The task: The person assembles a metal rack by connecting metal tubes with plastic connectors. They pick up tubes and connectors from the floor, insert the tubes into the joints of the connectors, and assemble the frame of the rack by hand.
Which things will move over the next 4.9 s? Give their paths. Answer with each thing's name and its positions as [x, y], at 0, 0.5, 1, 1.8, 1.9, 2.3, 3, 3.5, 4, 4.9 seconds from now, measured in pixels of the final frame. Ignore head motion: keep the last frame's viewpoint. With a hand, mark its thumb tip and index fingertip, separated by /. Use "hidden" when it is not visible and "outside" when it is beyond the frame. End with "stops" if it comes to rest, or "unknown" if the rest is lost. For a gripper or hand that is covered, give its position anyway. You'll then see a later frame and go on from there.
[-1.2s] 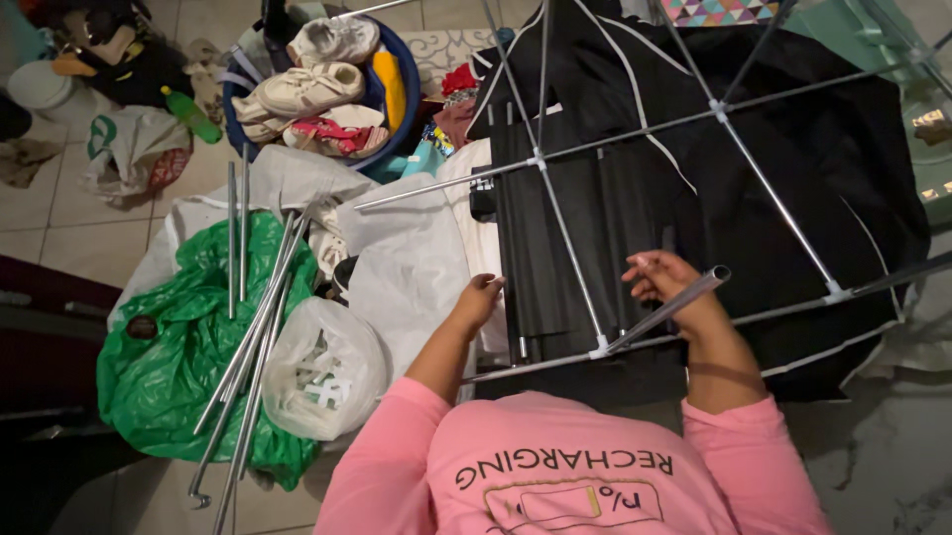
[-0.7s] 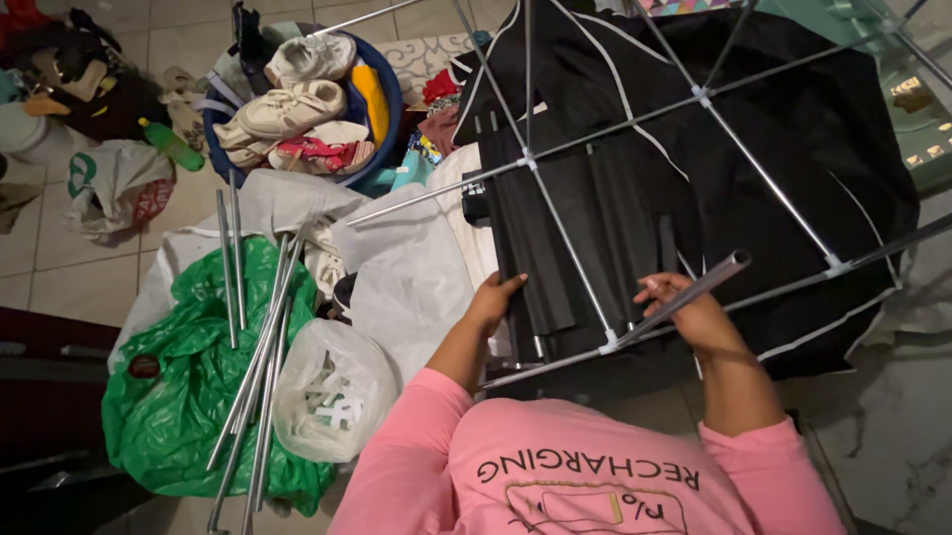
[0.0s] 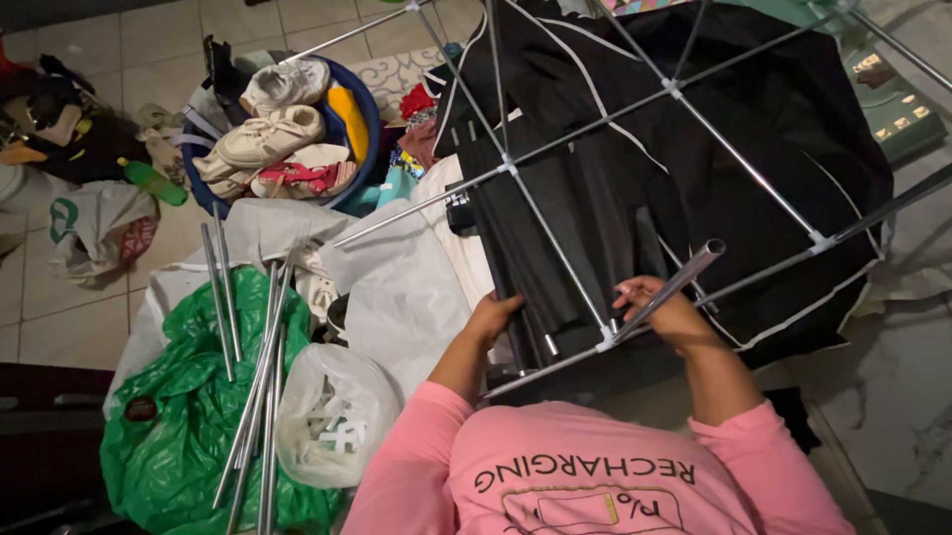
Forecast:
left hand: [520, 297]/[520, 294] [509, 297]/[505, 293] [513, 302]/[495, 277] [513, 303]/[505, 307] [513, 302]/[505, 308] [494, 299]/[493, 298] [533, 9]/outside outside outside outside
right hand: [623, 288]/[618, 291] [625, 288]/[622, 291] [625, 293]/[623, 295] [613, 266]/[610, 268] [611, 258]/[606, 260] [568, 182]/[565, 177] [485, 40]/[467, 32] [479, 40]/[477, 48] [467, 35]/[474, 52] [470, 16]/[479, 38]

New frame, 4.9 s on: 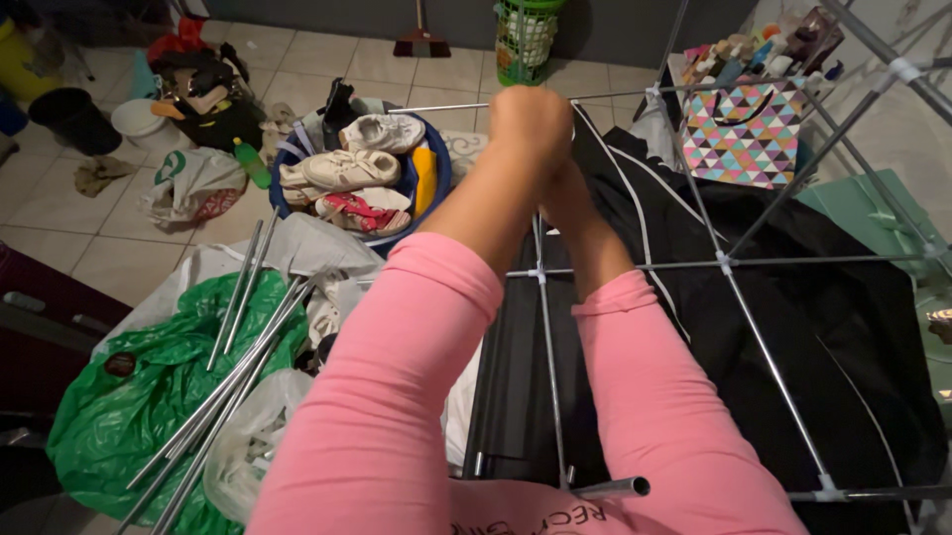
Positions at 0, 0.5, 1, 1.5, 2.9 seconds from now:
left hand: [552, 128]/[548, 129] [553, 130]/[547, 130] [556, 124]/[556, 112] [554, 116]/[552, 122] [488, 211]/[493, 197]
right hand: [521, 153]/[526, 171] [529, 156]/[531, 177] [531, 162]/[532, 175] [525, 159]/[527, 172] [546, 144]/[557, 170]

